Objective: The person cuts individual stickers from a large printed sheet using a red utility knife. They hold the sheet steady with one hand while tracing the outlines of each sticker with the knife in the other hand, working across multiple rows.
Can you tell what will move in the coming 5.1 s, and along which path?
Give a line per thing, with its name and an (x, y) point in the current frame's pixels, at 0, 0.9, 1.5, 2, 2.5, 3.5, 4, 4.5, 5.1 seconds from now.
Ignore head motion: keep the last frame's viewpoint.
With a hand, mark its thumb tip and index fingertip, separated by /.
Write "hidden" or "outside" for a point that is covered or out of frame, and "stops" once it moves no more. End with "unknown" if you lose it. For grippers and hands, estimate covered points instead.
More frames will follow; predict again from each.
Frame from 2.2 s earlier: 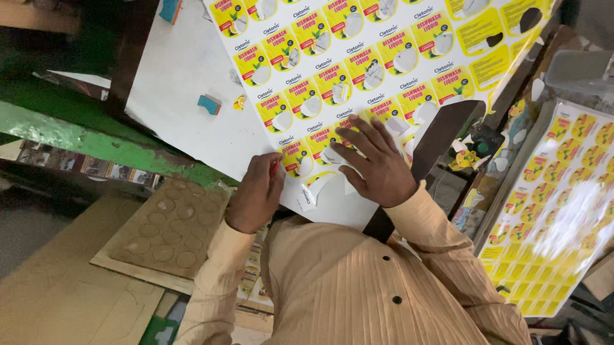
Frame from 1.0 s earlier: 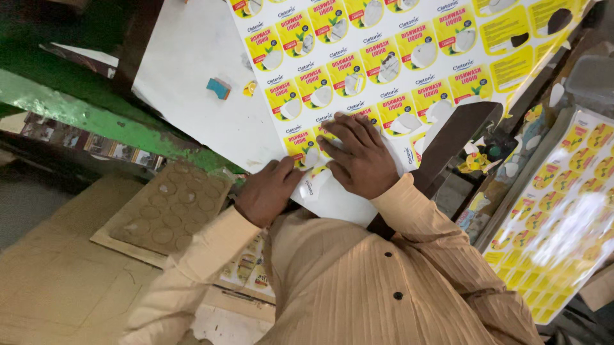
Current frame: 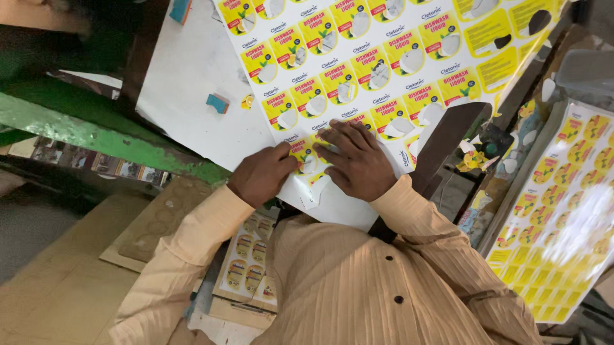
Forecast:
red utility knife: (279, 166) (287, 178) (262, 146) (298, 133) (303, 141) (299, 148) (283, 132) (285, 134) (292, 130)
large yellow sticker sheet with cut-outs: (384, 77) (384, 77) (380, 71) (373, 83) (372, 66) stops
left hand: (288, 171)/(295, 165) (288, 185)/(284, 180) (265, 154)/(261, 148) (299, 143)/(296, 129) (305, 148)/(299, 142) (292, 164)/(298, 151) (278, 136)/(283, 128) (278, 137)/(283, 131) (291, 137)/(290, 129)
right hand: (330, 170)/(316, 147) (319, 174)/(310, 157) (317, 233)/(307, 219) (319, 189)/(315, 156) (321, 144)/(320, 115) (322, 141)/(314, 115) (322, 143)/(316, 115) (323, 143)/(316, 114) (316, 135)/(312, 116)

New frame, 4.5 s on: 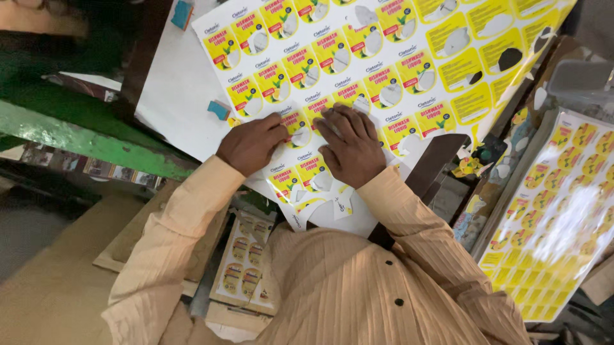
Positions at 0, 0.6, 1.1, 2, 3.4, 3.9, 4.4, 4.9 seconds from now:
red utility knife: (286, 140) (293, 137) (292, 146) (262, 133) (297, 153) hidden hidden hidden
left hand: (279, 143)/(284, 137) (292, 143)/(291, 136) (291, 153)/(288, 142) (279, 138)/(269, 140) (301, 155)/(294, 143) (279, 170)/(286, 154) (258, 157)/(273, 145) (263, 149)/(277, 140)
right hand: (323, 149)/(318, 122) (317, 141)/(313, 124) (316, 142)/(313, 130) (324, 136)/(318, 124) (305, 141)/(296, 118) stops

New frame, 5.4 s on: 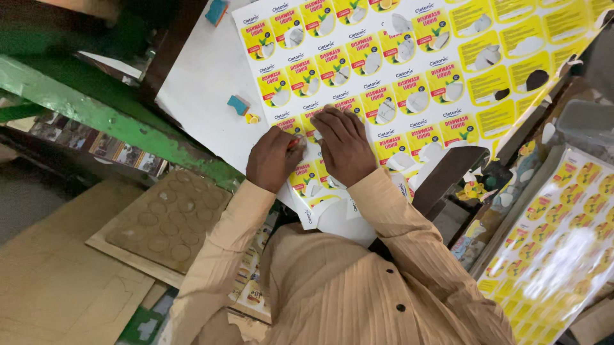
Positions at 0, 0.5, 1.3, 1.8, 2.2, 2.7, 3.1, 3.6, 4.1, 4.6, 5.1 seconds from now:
red utility knife: (293, 144) (296, 140) (264, 144) (304, 129) (311, 135) (269, 140) (260, 107) (272, 109) (286, 112) (310, 120) (251, 172)
large yellow sticker sheet with cut-outs: (401, 86) (401, 86) (420, 90) (425, 97) stops
left hand: (302, 147)/(294, 143) (297, 138)/(292, 136) (267, 151)/(269, 128) (306, 138)/(301, 128) (310, 137)/(307, 131) (288, 143)/(295, 136) (272, 123)/(288, 121) (300, 123)/(300, 118) (288, 125)/(289, 112) (309, 125)/(303, 117) (262, 175)/(263, 167)
right hand: (325, 143)/(315, 120) (324, 143)/(315, 120) (339, 154)/(336, 138) (325, 131)/(323, 106) (327, 131)/(325, 107) (322, 135)/(323, 106) (323, 135)/(324, 107) (322, 134)/(324, 106) (326, 132)/(325, 105) (337, 128)/(327, 107) (334, 127)/(327, 108)

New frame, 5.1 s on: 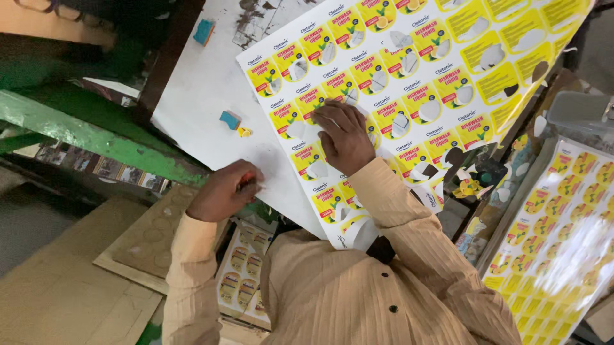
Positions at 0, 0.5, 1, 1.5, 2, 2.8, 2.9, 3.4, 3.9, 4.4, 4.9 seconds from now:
red utility knife: (246, 183) (277, 134) (236, 82) (241, 99) (264, 119) (271, 101) (269, 100) (257, 105) (274, 99) (266, 96) (227, 138)
left hand: (257, 185)/(257, 178) (279, 144)/(281, 125) (260, 88)/(230, 54) (273, 95)/(271, 85) (285, 102)/(289, 99) (288, 84)/(289, 98) (287, 82)/(288, 97) (276, 97)/(269, 91) (286, 96)/(279, 98) (274, 89)/(268, 86) (244, 140)/(231, 125)
right hand: (323, 134)/(314, 116) (369, 119)/(369, 95) (314, 135)/(312, 111) (310, 134)/(311, 106) (291, 109)/(290, 88) (302, 97)/(298, 91) (305, 95)/(300, 88) (296, 95)/(297, 92) (301, 100)/(291, 80) (300, 109)/(289, 84) (301, 104)/(291, 85)

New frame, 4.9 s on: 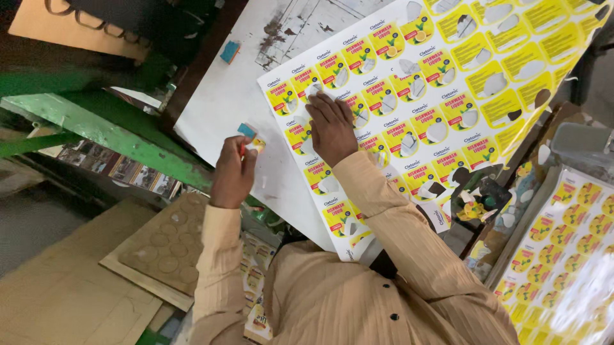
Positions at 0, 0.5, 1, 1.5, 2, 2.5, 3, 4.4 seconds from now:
red utility knife: (243, 149) (287, 124) (297, 127) (261, 115) (296, 125) (278, 119) (259, 114) hidden
left hand: (257, 152)/(247, 138) (300, 129)/(302, 122) (296, 132)/(295, 123) (268, 128)/(264, 118) (298, 129)/(296, 125) (299, 142)/(297, 134) (291, 120)/(296, 113) (290, 134)/(288, 130)
right hand: (314, 122)/(306, 104) (312, 121)/(306, 106) (332, 113)/(321, 98) (332, 114)/(323, 97) (318, 118)/(310, 98) (318, 120)/(308, 98) (317, 119)/(308, 99) (314, 120)/(304, 105)

